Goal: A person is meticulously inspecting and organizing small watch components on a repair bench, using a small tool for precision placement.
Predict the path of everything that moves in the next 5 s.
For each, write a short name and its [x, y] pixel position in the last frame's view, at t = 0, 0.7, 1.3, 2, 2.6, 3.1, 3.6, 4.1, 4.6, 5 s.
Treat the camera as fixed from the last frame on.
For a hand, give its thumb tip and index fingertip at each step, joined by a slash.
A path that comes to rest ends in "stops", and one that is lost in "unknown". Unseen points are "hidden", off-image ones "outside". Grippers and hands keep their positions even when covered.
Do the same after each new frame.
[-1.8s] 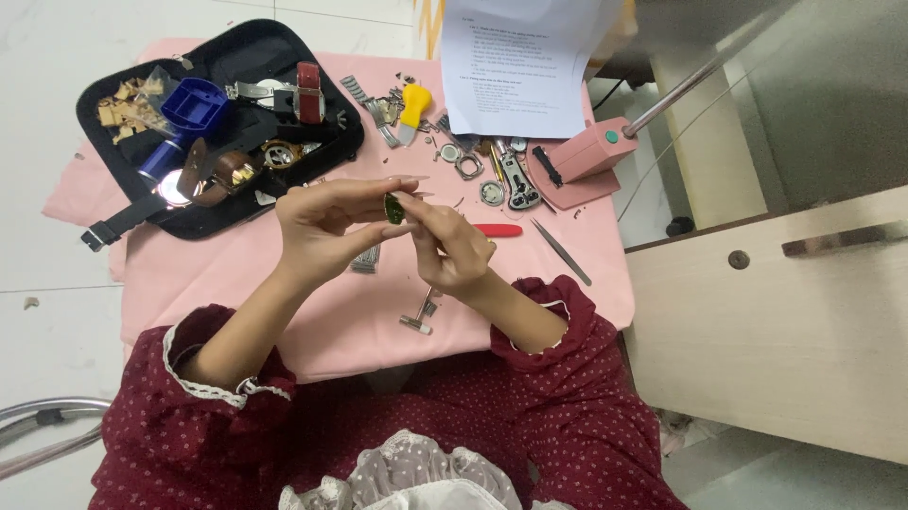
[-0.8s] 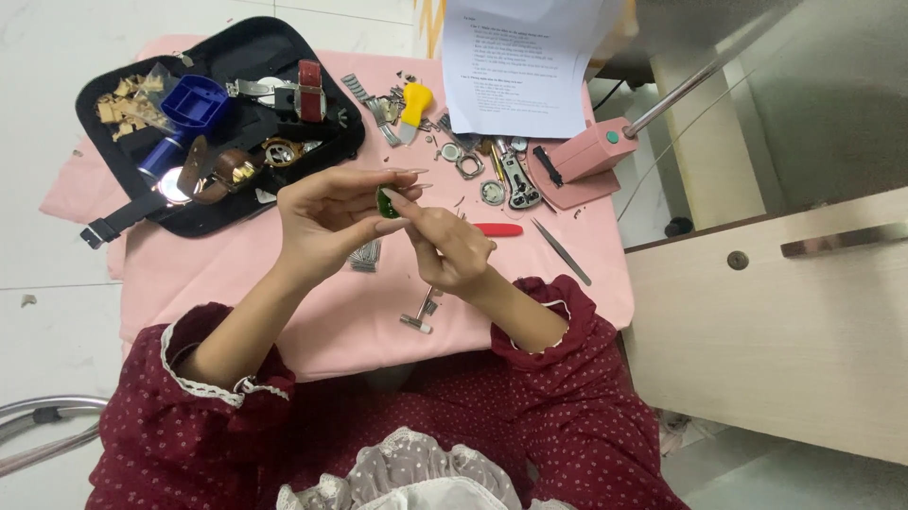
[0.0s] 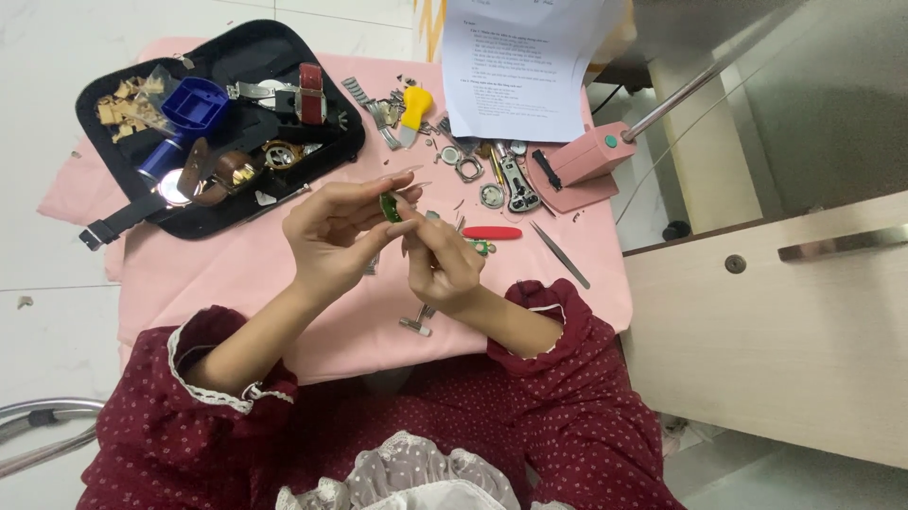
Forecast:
small round green circuit board: [389, 208] [395, 216] [398, 261] [383, 279] stops
thin metal precision screwdriver: hidden hidden [455, 199] [425, 215] [410, 241] stops
left hand: [401, 227]/[386, 180] [405, 218]/[391, 203] [382, 263]/[393, 253] [381, 281]/[388, 254] [399, 342]/[392, 292] stops
right hand: [410, 224]/[401, 209] [418, 217]/[413, 201] [437, 198]/[445, 175] [412, 209]/[413, 210] [399, 227]/[396, 242] [390, 239]/[386, 250] stops

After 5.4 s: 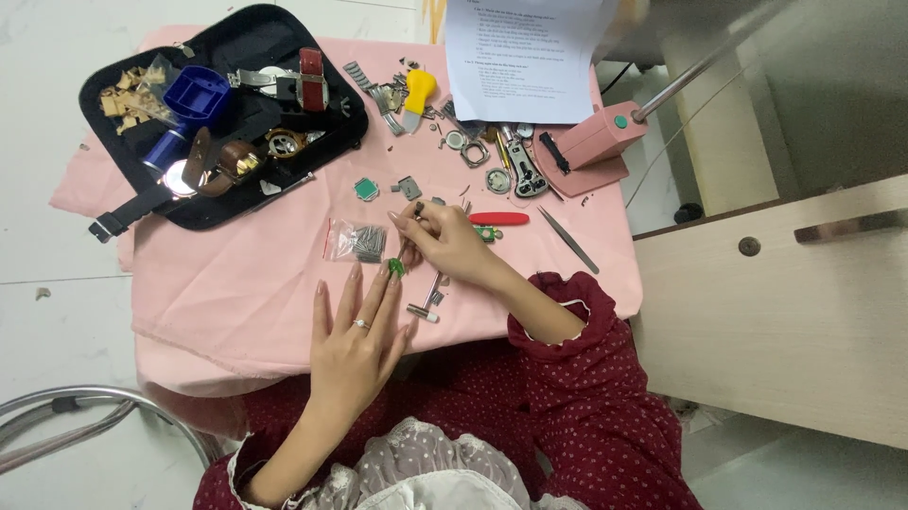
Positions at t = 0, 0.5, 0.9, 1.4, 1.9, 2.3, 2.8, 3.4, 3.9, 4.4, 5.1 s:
thin metal precision screwdriver: [410, 231] [403, 241] [397, 247] [414, 233] [412, 231] [411, 231] [411, 230] [409, 231] [401, 242] [402, 236] [406, 233]
right hand: [396, 221]/[394, 235] [386, 242]/[390, 252] [380, 256]/[392, 262] [405, 222]/[401, 242] [404, 220]/[401, 241] [404, 221]/[400, 241] [404, 222]/[400, 242] [397, 223]/[397, 247] [388, 245]/[388, 258] [391, 240]/[392, 258] [390, 235]/[395, 255]

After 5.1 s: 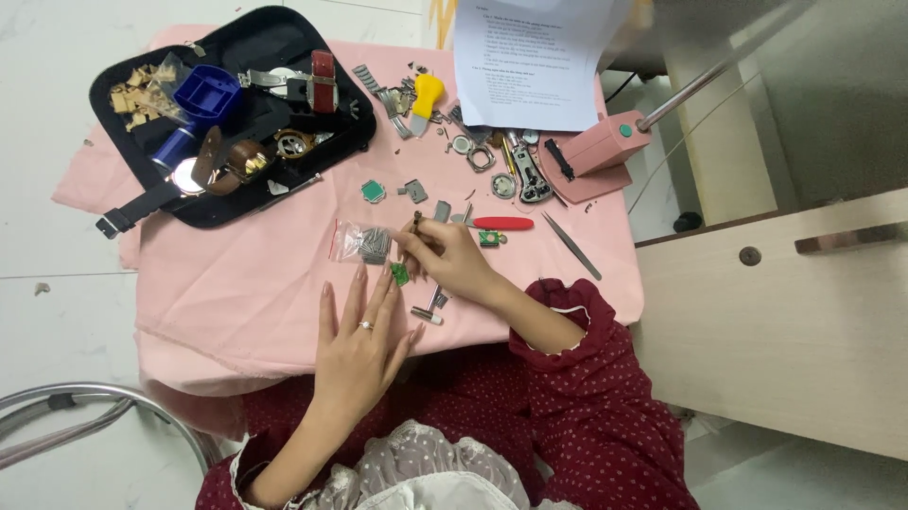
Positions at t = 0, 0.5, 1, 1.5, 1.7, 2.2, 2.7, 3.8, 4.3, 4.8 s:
thin metal precision screwdriver: [411, 235] [413, 234] [409, 236] [402, 255] [400, 256] [393, 251] [382, 247] stops
small metal watchmaker's hammer: [436, 296] [436, 296] [436, 296] [436, 296] [436, 296] [436, 296] [449, 276] [445, 269] [457, 240] [455, 240]
left hand: [416, 331]/[398, 284] [417, 329]/[400, 282] [416, 330]/[400, 280] [413, 330]/[400, 279] [377, 277]/[374, 234] [400, 254]/[411, 241] [365, 237]/[373, 224] [374, 244]/[370, 239] [367, 237]/[363, 235] [369, 236]/[365, 236]
right hand: [396, 237]/[400, 257] [395, 232]/[401, 256] [393, 238]/[400, 260] [391, 264]/[390, 266] [391, 266]/[391, 268] [393, 273]/[403, 270] [447, 257]/[446, 238] [435, 274]/[453, 258] [455, 243]/[463, 239] [454, 238]/[464, 247]

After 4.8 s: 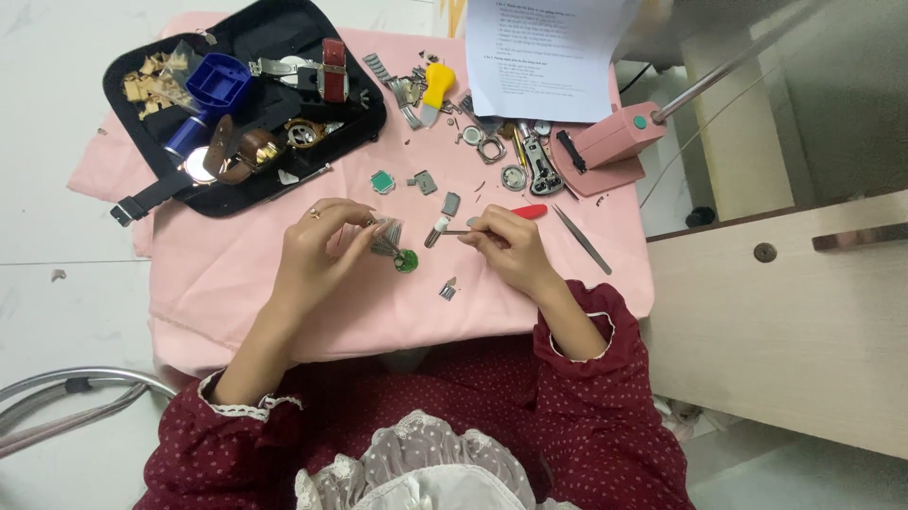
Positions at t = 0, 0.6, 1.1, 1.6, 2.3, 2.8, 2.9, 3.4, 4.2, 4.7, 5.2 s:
small metal watchmaker's hammer: [463, 232] [450, 297] stops
left hand: [376, 227]/[372, 227] [377, 225]/[371, 224] [378, 225]/[372, 226] [378, 228]/[373, 227] [378, 227]/[371, 227] [371, 222]/[361, 232] [369, 221]/[356, 233] [366, 219]/[358, 232] stops
right hand: [461, 231]/[472, 239] [434, 289]/[422, 261] stops

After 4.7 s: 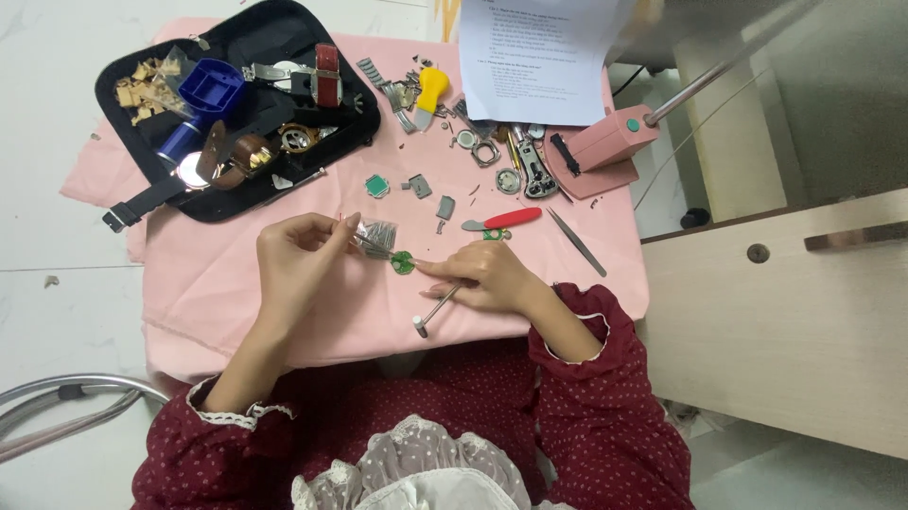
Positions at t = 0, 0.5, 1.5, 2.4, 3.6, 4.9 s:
thin metal precision screwdriver: [369, 242] [368, 242] [366, 249] [368, 261] stops
left hand: [359, 217]/[356, 234] [359, 218]/[355, 235] [352, 244]/[348, 240] [348, 262]/[350, 255] [350, 272]/[357, 266] [351, 273]/[355, 267]

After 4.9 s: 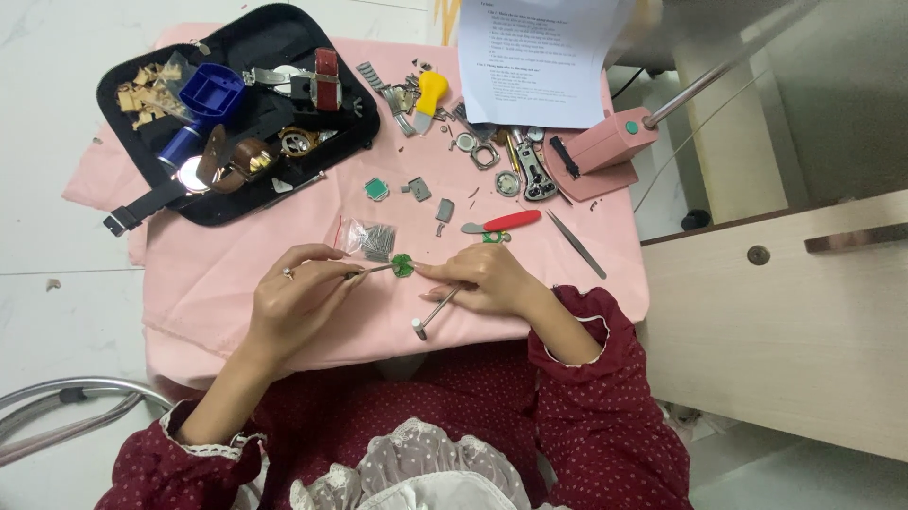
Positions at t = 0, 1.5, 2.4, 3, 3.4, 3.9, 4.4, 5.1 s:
thin metal precision screwdriver: [369, 271] [381, 263] [386, 263] [385, 266] stops
left hand: [351, 276]/[355, 271] [379, 262]/[388, 259] [390, 265]/[399, 261] stops

